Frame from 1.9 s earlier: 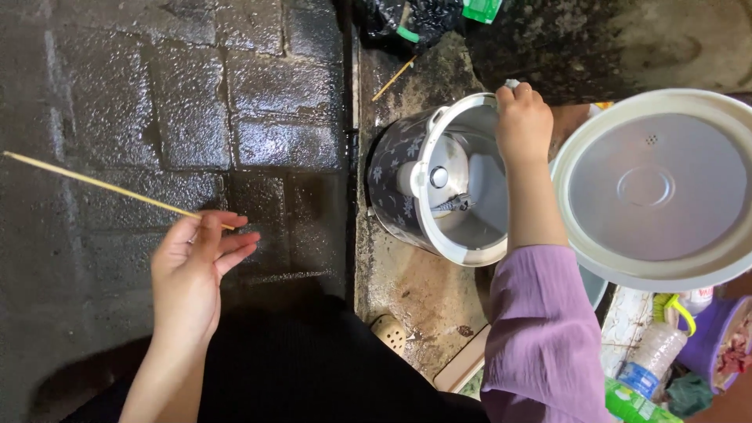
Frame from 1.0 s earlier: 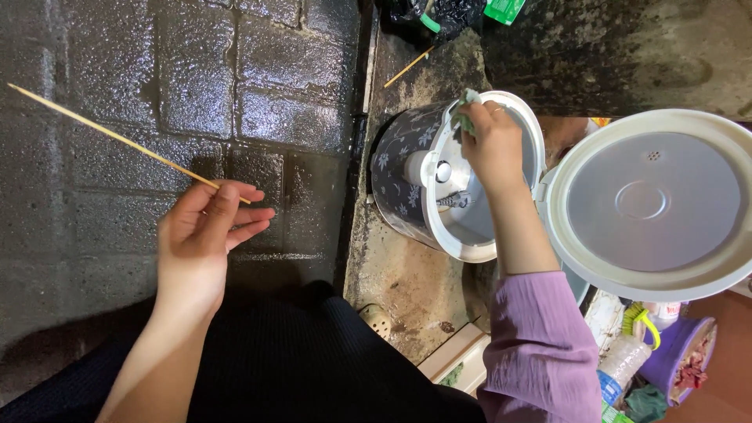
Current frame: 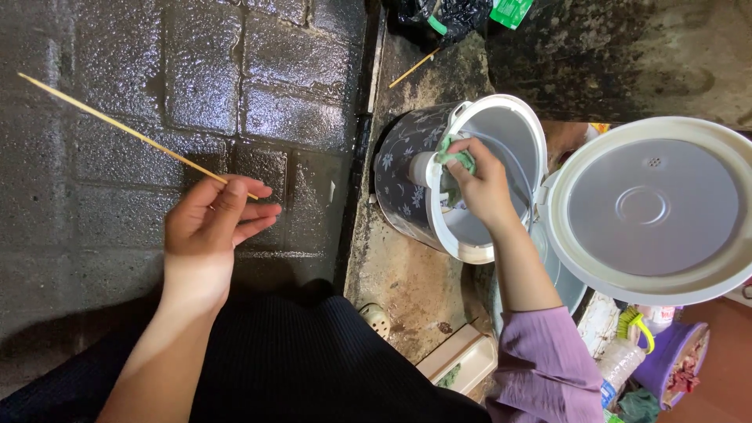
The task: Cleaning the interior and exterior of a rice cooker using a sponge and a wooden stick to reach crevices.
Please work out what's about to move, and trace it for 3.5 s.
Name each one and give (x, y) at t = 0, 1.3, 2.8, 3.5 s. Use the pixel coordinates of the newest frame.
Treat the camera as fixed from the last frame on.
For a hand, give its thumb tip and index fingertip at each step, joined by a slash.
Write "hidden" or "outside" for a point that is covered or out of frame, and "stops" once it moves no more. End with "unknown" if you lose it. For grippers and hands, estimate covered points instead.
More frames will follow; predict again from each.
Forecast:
thin wooden skewer: (137, 136) (123, 131) (190, 124) (318, 195)
worn green sponge: (455, 159) (444, 161) (524, 107) (308, 259)
left hand: (238, 182)/(259, 188) (231, 178)/(250, 186) (256, 195)/(270, 207) (319, 247)/(319, 238)
right hand: (446, 166)/(443, 156) (444, 169)/(452, 162) (534, 105)/(540, 113) (355, 221)/(342, 224)

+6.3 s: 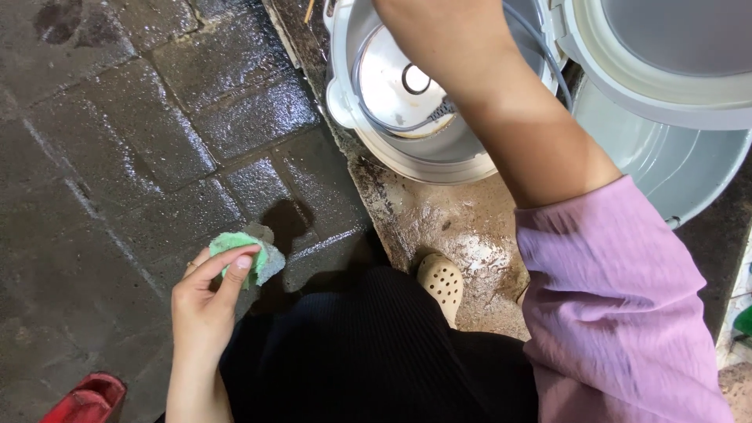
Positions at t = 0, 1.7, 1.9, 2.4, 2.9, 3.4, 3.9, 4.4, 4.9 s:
worn green sponge: (246, 258) (227, 273) (236, 269) (235, 267) (240, 266) (216, 279) (238, 260) (234, 262) (232, 266)
left hand: (246, 259)/(255, 249) (227, 273)/(241, 261) (236, 271)/(249, 257) (235, 268)/(248, 256) (239, 268)/(251, 255) (215, 279)/(228, 266) (238, 262)/(251, 250) (238, 266)/(251, 255) (236, 269)/(250, 257)
right hand: (404, 22)/(387, 21) outside outside outside outside outside outside outside outside

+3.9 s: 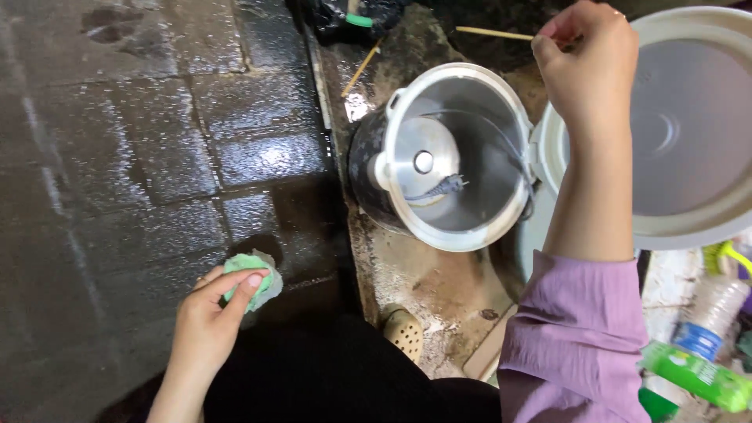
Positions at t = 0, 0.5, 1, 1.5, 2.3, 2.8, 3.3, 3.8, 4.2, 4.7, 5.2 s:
thin wooden skewer: (511, 35) (486, 33) (498, 44) (509, 65) (466, 52) (458, 53) (471, 53) (459, 54) stops
right hand: (550, 46)/(544, 45) (525, 51)/(514, 45) (541, 55)/(525, 58) (541, 65)/(542, 59) (495, 37)/(498, 38) (478, 43)/(486, 29) (500, 43)/(508, 41) (484, 48)/(495, 46) (464, 51)/(468, 69) (458, 62)/(468, 69) (485, 52)/(494, 50)

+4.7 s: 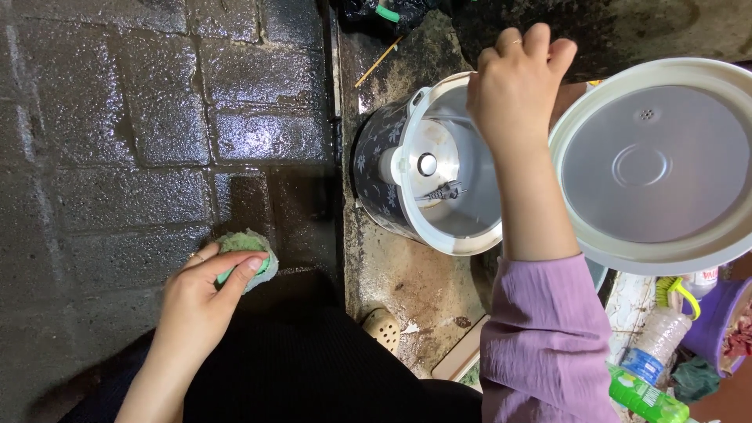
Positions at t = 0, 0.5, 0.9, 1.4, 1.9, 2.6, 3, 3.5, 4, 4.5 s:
thin wooden skewer: (488, 66) (491, 67) outside outside outside outside outside (527, 45) (583, 105) (556, 128)
worn green sponge: (246, 258) (247, 259) (245, 262) (221, 272) (223, 269) (220, 273) (224, 269) (236, 263) (241, 257) (240, 255)
left hand: (254, 265)/(263, 255) (254, 267)/(265, 256) (256, 268)/(264, 257) (228, 274)/(239, 264) (229, 272)/(241, 263) (226, 275)/(238, 265) (232, 272)/(243, 262) (243, 266)/(254, 256) stops
right hand: (486, 70)/(495, 79) (511, 65)/(521, 65) (465, 33)/outside outside outside (450, 0)/outside outside (554, 46)/(557, 41) (619, 105)/(606, 106) (578, 111)/(574, 122)

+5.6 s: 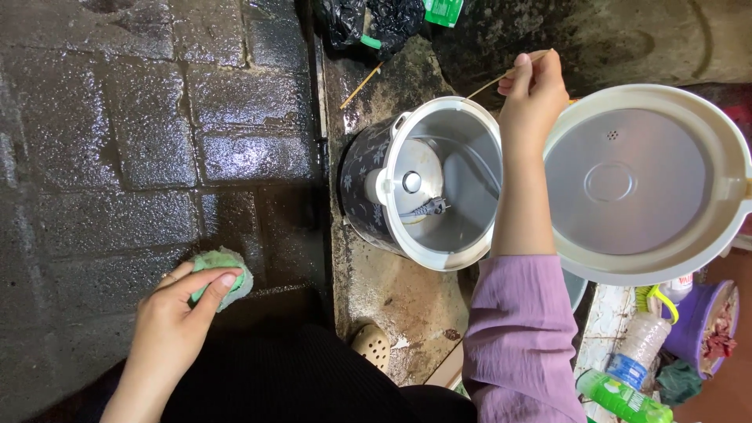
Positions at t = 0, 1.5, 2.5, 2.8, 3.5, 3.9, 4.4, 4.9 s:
thin wooden skewer: (499, 79) (479, 51) hidden hidden hidden (513, 243) (518, 231) (527, 221)
worn green sponge: (220, 276) (230, 276) (255, 257) (271, 249) (342, 242) (331, 244) (318, 246) (314, 246)
left hand: (228, 283)/(237, 271) (239, 282)/(248, 271) (262, 254)/(263, 251) (280, 249)/(278, 240) (348, 252)/(349, 245) (340, 257)/(343, 247) (331, 262)/(333, 251) (334, 262)/(334, 252)
right hand: (528, 59)/(518, 71) (513, 40)/(502, 38) (339, 42)/(330, 17) (356, 152)/(354, 130) (541, 326)/(559, 327) (513, 272)/(512, 264) (519, 258)/(514, 251) (540, 233)/(538, 226)

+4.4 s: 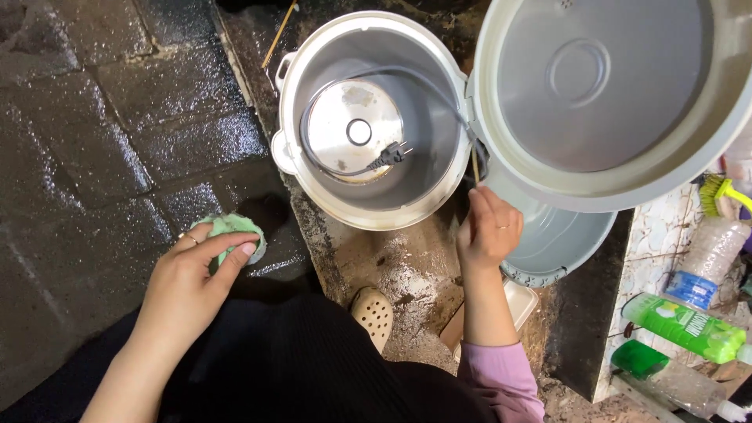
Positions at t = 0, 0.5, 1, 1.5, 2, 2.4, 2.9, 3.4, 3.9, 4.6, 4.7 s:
thin wooden skewer: (476, 168) (487, 152) (486, 156) (487, 175) (486, 198) (483, 208) (478, 216) (473, 221) (463, 226) (462, 234) (471, 234)
worn green sponge: (230, 239) (219, 242) stops
right hand: (483, 200)/(474, 194) (505, 164)/(500, 156) (508, 163)/(502, 160) (507, 182)/(502, 175) (501, 203)/(496, 200) (499, 212)/(495, 208) (497, 220)/(493, 216) (491, 221)/(489, 221) (484, 228)/(481, 226) (484, 231)/(484, 232) (495, 233)/(494, 233)

